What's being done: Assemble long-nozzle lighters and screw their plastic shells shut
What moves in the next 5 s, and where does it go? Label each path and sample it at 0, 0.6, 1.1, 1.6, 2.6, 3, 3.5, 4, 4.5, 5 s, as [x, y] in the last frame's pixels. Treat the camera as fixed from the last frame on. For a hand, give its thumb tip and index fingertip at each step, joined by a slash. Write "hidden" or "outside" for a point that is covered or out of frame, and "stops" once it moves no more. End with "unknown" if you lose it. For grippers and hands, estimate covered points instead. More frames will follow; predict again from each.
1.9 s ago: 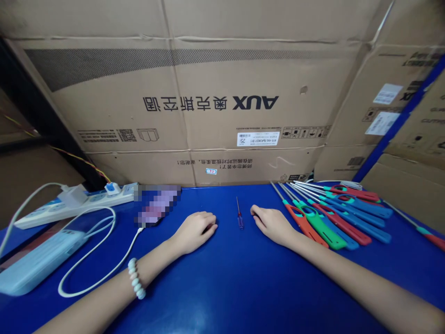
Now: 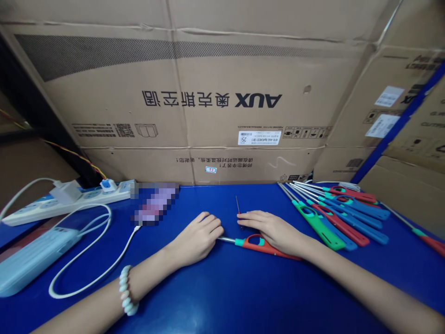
orange-red long-nozzle lighter: [259, 245] [239, 240] [229, 231] [230, 236] [228, 238] [239, 228] [239, 227] [216, 241] [213, 244] [212, 245]
small purple screwdriver: [239, 213] [262, 217] [263, 227] [265, 237] [258, 235] [265, 227] [264, 224] [275, 203] [265, 219] [261, 223]
left hand: [215, 232]/[220, 238] [231, 255]/[243, 246] [216, 230]/[224, 229] [226, 234]/[222, 238] [230, 244]/[236, 236] [218, 232]/[221, 222] [217, 231]/[217, 218] [234, 259]/[246, 240] [230, 251]/[250, 241] [228, 252]/[249, 241]
right hand: [263, 227]/[239, 225] [262, 217]/[258, 221] [247, 243]/[250, 231] [250, 247]/[259, 247] [241, 244]/[245, 238] [247, 237]/[249, 226] [248, 238]/[248, 224] [269, 206]/[266, 208] [262, 217]/[260, 225] [256, 225]/[266, 222]

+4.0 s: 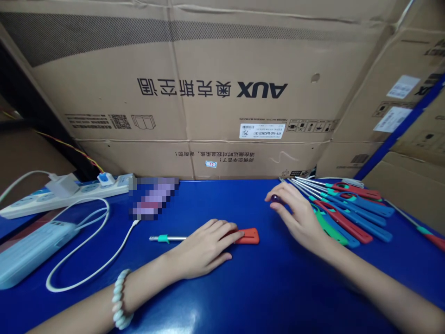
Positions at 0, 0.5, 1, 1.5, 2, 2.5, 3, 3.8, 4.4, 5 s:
small purple screwdriver: [277, 199] [266, 216] [262, 220] [263, 218] [259, 216] [264, 217] [257, 219] [262, 218] stops
left hand: [233, 255]/[246, 236] [229, 247]/[250, 237] [228, 247]/[248, 237] [227, 248]/[248, 238] [229, 247]/[248, 238] [228, 248]/[249, 238] [227, 247]/[247, 239] [196, 201]/[193, 189] [233, 249]/[251, 244] [232, 249]/[250, 243]
right hand: [271, 202]/[268, 204] [264, 214]/[261, 222] [256, 221]/[267, 219] [256, 219]/[270, 217] [261, 212]/[257, 214] [257, 217]/[266, 212] [260, 213]/[254, 208] [264, 210]/[268, 210] [266, 207]/[258, 209] [262, 216]/[265, 211]

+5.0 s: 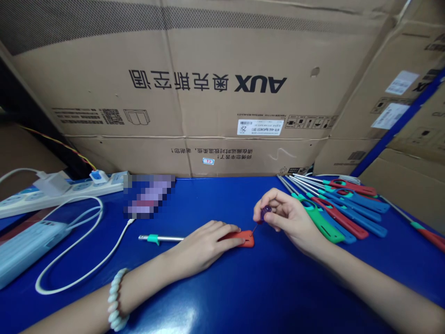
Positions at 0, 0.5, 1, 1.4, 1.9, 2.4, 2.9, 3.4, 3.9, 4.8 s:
small purple screwdriver: [262, 215] [260, 215] [262, 211] [262, 212] [265, 213] [261, 215] [263, 212] [262, 210] [265, 211] [271, 201]
right hand: [261, 214]/[263, 209] [264, 206]/[255, 209] [270, 200]/[259, 203] [269, 202]/[259, 206] [265, 210]/[268, 204] [266, 205]/[260, 207] [269, 201]/[258, 204] [265, 205]/[263, 199] [265, 207]/[264, 203] [268, 202]/[260, 205]

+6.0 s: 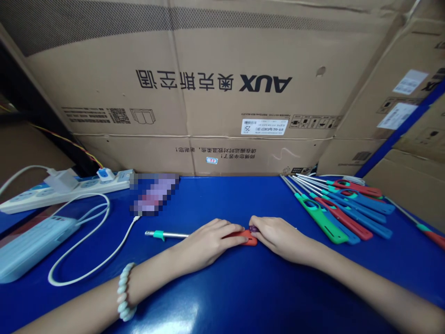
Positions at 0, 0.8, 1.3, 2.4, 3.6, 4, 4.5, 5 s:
orange-red long-nozzle lighter: [211, 238] [211, 231] [209, 221] [214, 220] stops
small purple screwdriver: [264, 229] [268, 215] [267, 219] [267, 201] stops
left hand: [234, 245]/[252, 239] [227, 238]/[251, 231] [222, 230]/[244, 222] [217, 221]/[220, 212] [222, 222]/[217, 226] [220, 223]/[217, 227] stops
right hand: [252, 231]/[253, 234] [259, 218]/[261, 220] [259, 222]/[260, 224] [244, 226]/[235, 214] [244, 222]/[237, 216] [244, 222]/[237, 217] [240, 221]/[238, 220] [236, 223]/[237, 227]

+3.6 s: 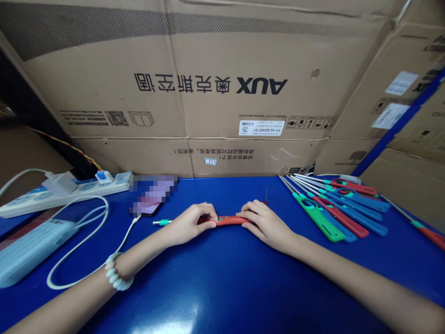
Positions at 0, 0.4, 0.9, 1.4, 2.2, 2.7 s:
right hand: [243, 222]/[236, 217] [243, 223]/[236, 217] [239, 221]/[237, 220] [235, 223]/[236, 227] [235, 224]/[235, 228] [238, 219]/[236, 219]

